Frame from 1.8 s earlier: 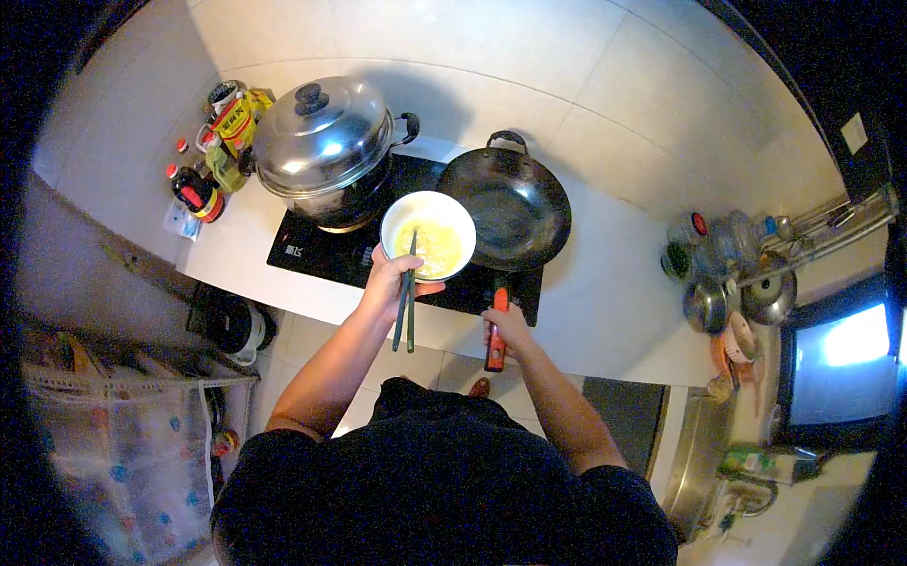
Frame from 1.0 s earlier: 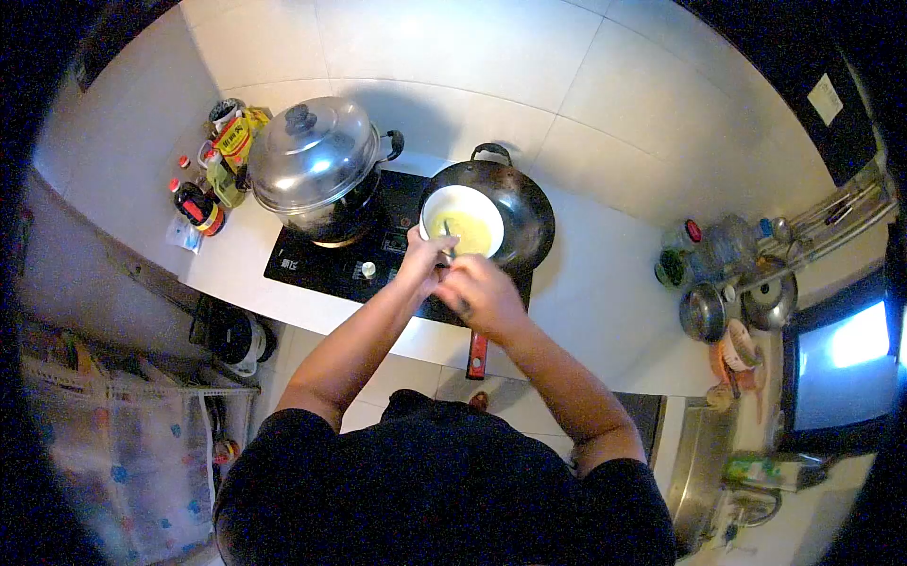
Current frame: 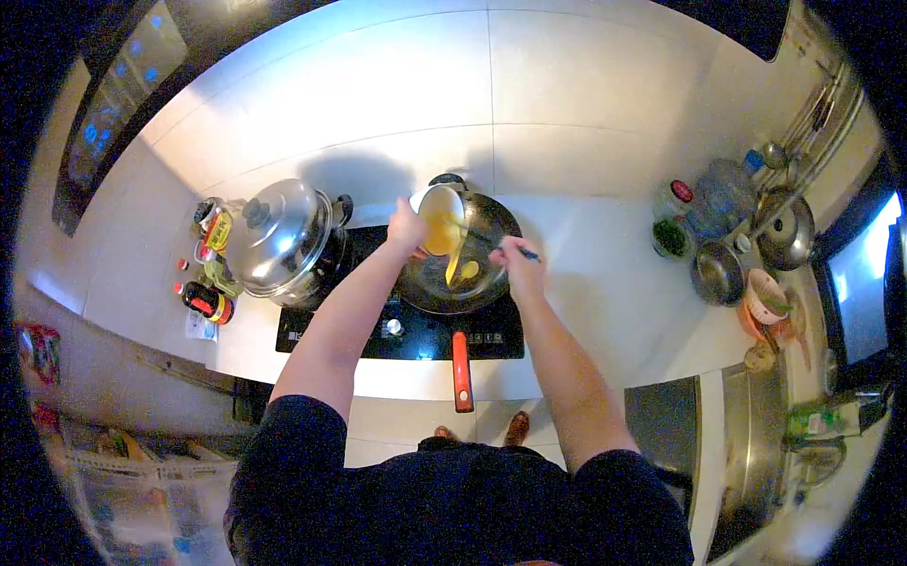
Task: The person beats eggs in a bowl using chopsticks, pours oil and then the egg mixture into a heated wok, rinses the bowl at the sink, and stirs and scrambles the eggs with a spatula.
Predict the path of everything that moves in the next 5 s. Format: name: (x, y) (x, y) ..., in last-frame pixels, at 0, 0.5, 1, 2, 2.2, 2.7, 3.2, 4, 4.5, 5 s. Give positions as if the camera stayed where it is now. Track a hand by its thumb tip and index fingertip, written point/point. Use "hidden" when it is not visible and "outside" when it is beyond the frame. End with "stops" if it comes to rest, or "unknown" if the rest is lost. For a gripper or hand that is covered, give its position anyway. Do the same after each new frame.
white ceramic bowl: (438, 221) (436, 202) (450, 191) (463, 218) (449, 215) (453, 207) (471, 216) (620, 352) (747, 453) (731, 478)
pair of dark chopsticks: (495, 242) (471, 227) (489, 233) (505, 254) (507, 275) (511, 254) (516, 248) (650, 365) (749, 476) (760, 509)
yellow eggs: (446, 243) (454, 263) stops
left hand: (425, 224)/(410, 201) (412, 208)/(407, 179) (424, 210)/(437, 172) (433, 233)/(449, 197) (420, 236)/(430, 199) (425, 226)/(434, 188) (432, 226)/(456, 190) (603, 350)/(594, 335) (745, 442)/(740, 432) (732, 470)/(726, 460)
right hand: (500, 242)/(500, 243) (480, 227)/(479, 225) (491, 224)/(488, 219) (513, 248)/(509, 244) (519, 263)/(515, 262) (514, 253)/(509, 250) (522, 241)/(517, 239) (668, 360)/(661, 361) (756, 476)/(750, 468) (759, 508)/(761, 506)

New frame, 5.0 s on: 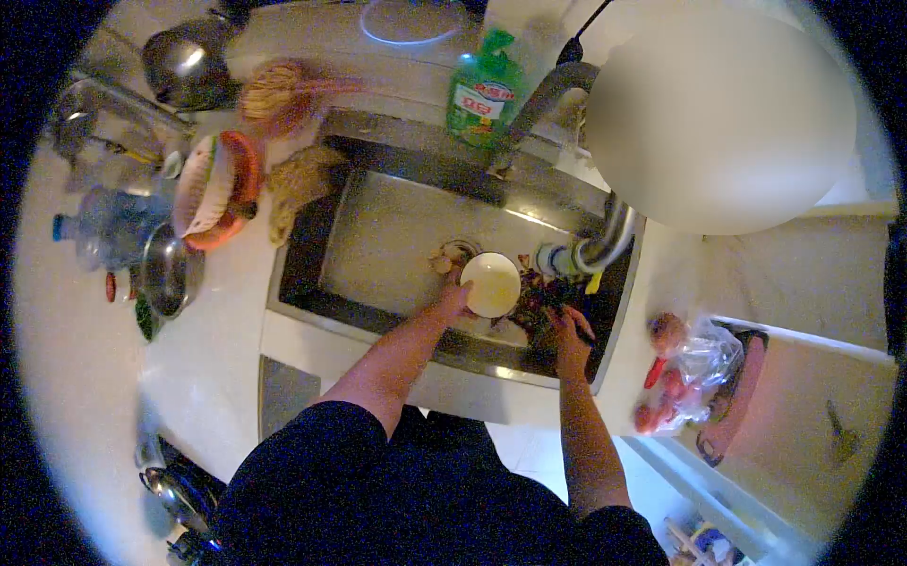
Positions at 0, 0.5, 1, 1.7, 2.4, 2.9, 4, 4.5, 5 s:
pair of dark chopsticks: (561, 314) (500, 274) (492, 283) stops
curved metal faucet: (612, 233) (612, 233) (621, 137) (608, 113) (617, 96) (614, 99) (605, 96) (595, 96) (608, 99)
left hand: (474, 283)/(460, 272) (475, 235)/(469, 213) (495, 218)/(508, 200) (341, 394)/(343, 384) (314, 476)/(313, 469) (319, 456)/(318, 446) (363, 414)/(365, 403) (526, 233)/(534, 232) (514, 248)/(511, 241)
right hand: (561, 312)/(564, 300) (495, 289)/(500, 274) (561, 296)/(578, 263) (557, 267)/(572, 249) (560, 251)/(574, 238) (569, 260)/(573, 241) (568, 267)/(566, 248) (563, 223)/(562, 220) (507, 174)/(505, 166)

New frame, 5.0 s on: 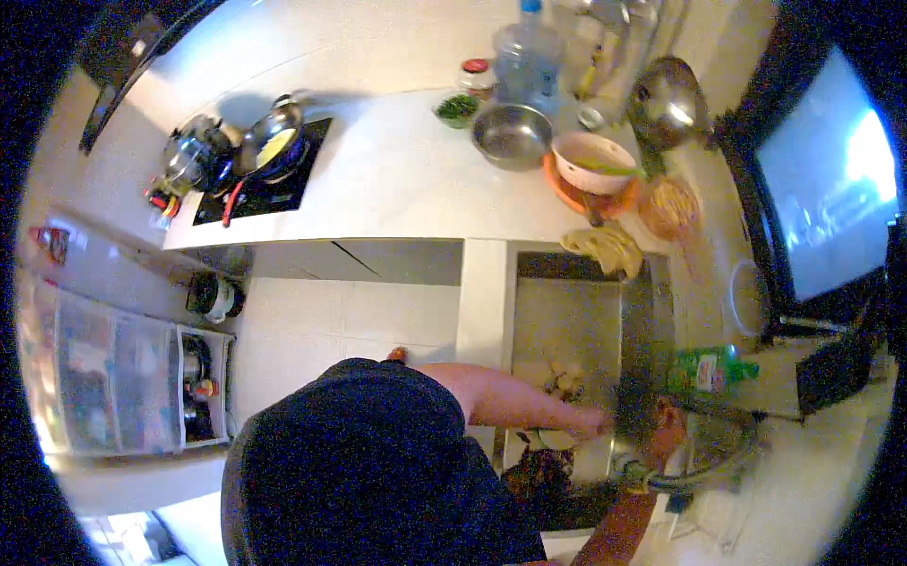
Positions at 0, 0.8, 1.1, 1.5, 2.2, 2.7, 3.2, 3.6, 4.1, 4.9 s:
metal spatula with dark handle: hidden outside outside outside outside outside outside outside (342, 120) (306, 120)
left hand: (592, 435)/(596, 431) (330, 309)/(337, 295) (293, 320)/(295, 313) (288, 317)/(286, 319) (310, 289)/(309, 292) (320, 259)/(319, 262) (316, 265)/(315, 267) (330, 211)/(331, 216) (327, 110)/(343, 120) (222, 214)/(232, 215)
right hand: (658, 411)/(663, 408) (475, 386)/(489, 386) (491, 294)/(506, 292) (594, 40)/(601, 41) outside outside outside outside (341, 122)/(333, 115) (289, 144)/(297, 144)

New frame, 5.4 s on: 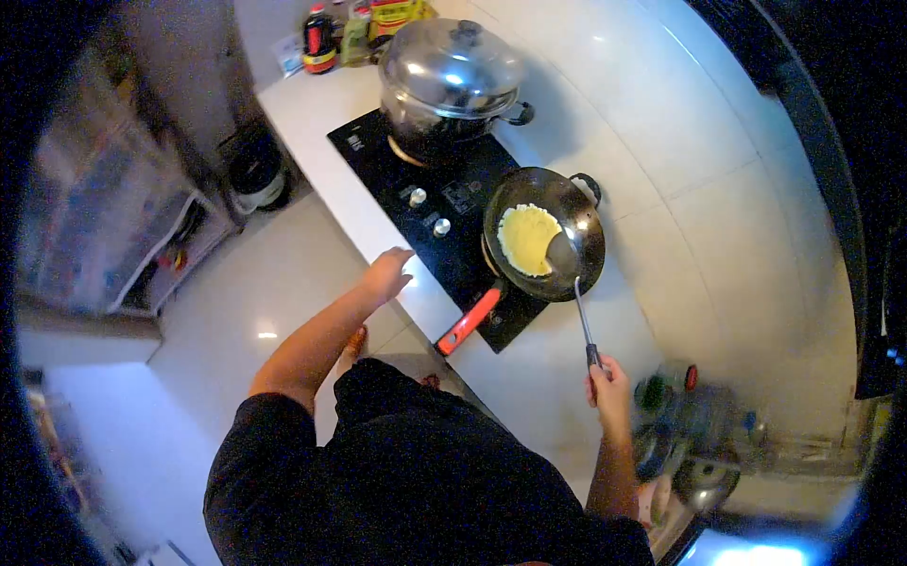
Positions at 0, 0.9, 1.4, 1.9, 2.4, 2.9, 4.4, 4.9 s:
metal spatula with dark handle: (580, 304) (555, 250) (557, 252) (553, 275) (541, 252) (553, 254) (562, 256) (544, 263)
left hand: (408, 277)/(412, 255) (422, 239)/(425, 218) (321, 312)/(320, 302) (311, 317)/(309, 309) (310, 322)/(308, 316) (322, 318)/(320, 314) (312, 321)/(308, 322) (315, 315)/(313, 318)
right hand: (594, 368)/(595, 359) (560, 298)/(565, 293) (561, 302)/(564, 295) (560, 321)/(563, 315) (556, 306)/(563, 295) (574, 307)/(580, 290) (576, 302)/(578, 289) (572, 314)/(574, 299)

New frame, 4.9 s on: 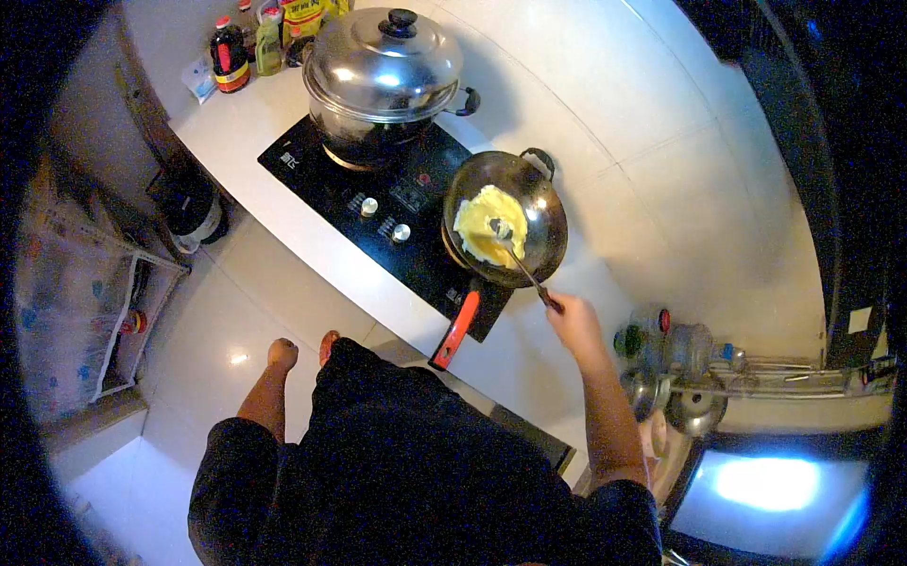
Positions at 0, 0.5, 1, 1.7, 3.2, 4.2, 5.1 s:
metal spatula with dark handle: (520, 265) (519, 280) (516, 242) (515, 243) (515, 258) (525, 237) (520, 254)
left hand: (294, 349)/(292, 352) (294, 359)/(289, 359) (292, 352)/(289, 352) (351, 288)/(350, 275) (400, 230)/(404, 228) (440, 288)/(437, 287) (441, 297)/(427, 296)
right hand: (554, 306)/(553, 291) (552, 318)/(552, 303) (534, 281)/(538, 267) (533, 285)/(535, 270) (534, 302)/(538, 284) (539, 282)/(545, 267) (538, 296)/(542, 280)

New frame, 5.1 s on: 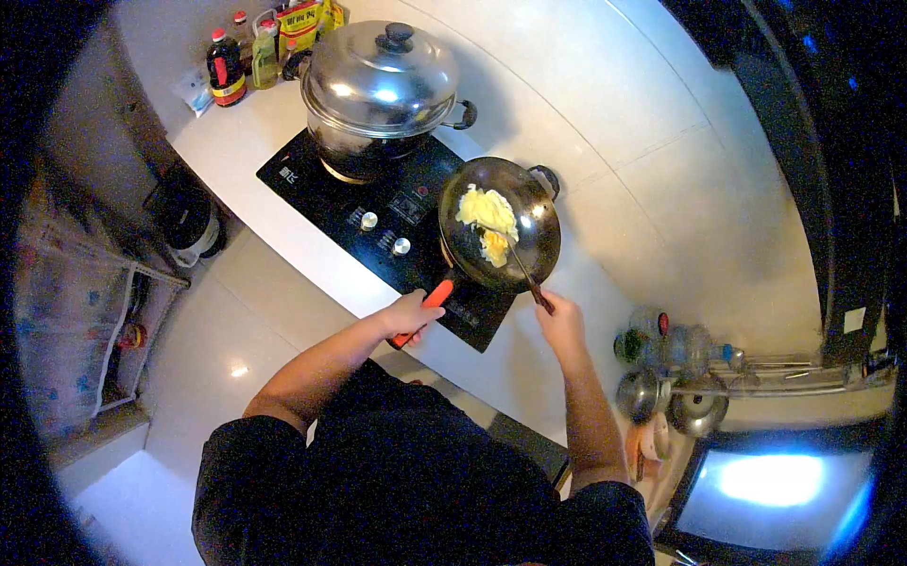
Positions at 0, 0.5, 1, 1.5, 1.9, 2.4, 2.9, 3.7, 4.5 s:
metal spatula with dark handle: (520, 266) (538, 278) (511, 274) (508, 253) (509, 248) (534, 251) (525, 264) (514, 244) (539, 258)
yellow eggs: (488, 221) (490, 222) (488, 216) (498, 227) (495, 229) (495, 235) (492, 230) (494, 231) (490, 242)
right hand: (539, 307)/(543, 291) (558, 316)/(559, 300) (534, 309)/(536, 293) (533, 298)/(534, 282) (530, 297)/(533, 281) (561, 297)/(563, 280) (545, 308)/(547, 291) (525, 275)/(530, 259) (567, 292)/(566, 282)

